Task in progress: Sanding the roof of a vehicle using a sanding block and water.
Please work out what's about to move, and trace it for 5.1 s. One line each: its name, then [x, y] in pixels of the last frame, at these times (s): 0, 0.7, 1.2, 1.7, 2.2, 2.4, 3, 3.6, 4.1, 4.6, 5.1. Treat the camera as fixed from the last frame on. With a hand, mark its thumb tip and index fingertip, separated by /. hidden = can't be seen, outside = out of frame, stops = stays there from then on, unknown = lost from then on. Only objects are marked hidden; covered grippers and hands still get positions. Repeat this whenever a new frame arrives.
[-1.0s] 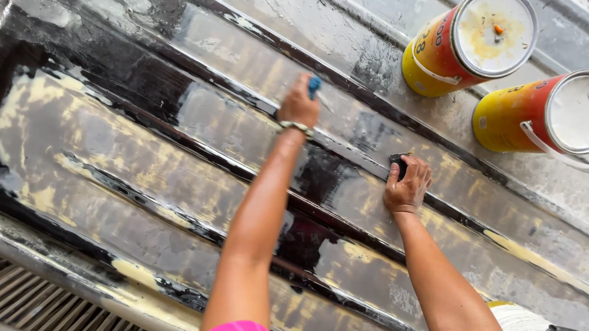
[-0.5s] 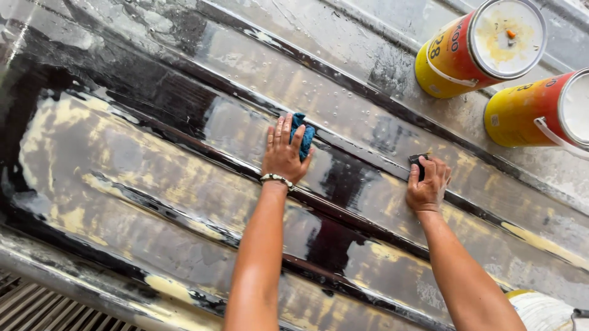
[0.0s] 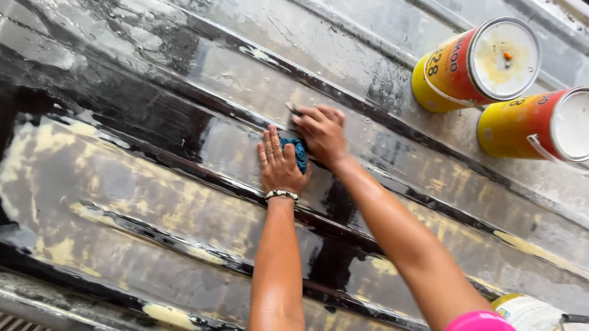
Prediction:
small dark sanding block: [298, 117] [357, 150] [344, 143] [366, 130] [353, 119] [336, 110] [351, 115] [303, 82] [308, 97] [308, 76] [305, 82]
right hand: [303, 129]/[301, 123] [356, 160]/[356, 156] [343, 153]/[342, 150] [358, 140]/[359, 134] [352, 128]/[350, 107] [336, 119]/[336, 101] [350, 123]/[350, 106] [303, 94]/[294, 77] [305, 98]/[300, 81] [306, 87]/[306, 71] [308, 91]/[308, 86]

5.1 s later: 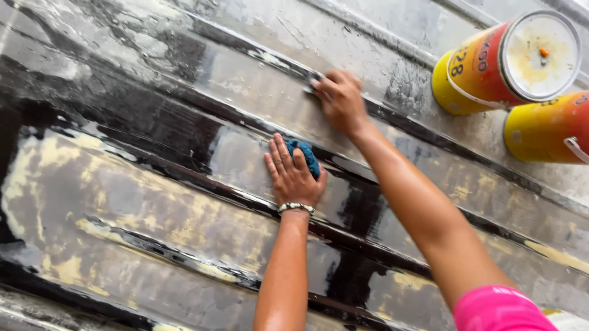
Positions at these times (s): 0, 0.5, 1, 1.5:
small dark sanding block: [316, 85] [320, 82] [308, 82] [310, 68]
right hand: [319, 94]/[320, 89] [316, 83]/[317, 78] [309, 86]/[311, 84] [307, 68]/[308, 63]

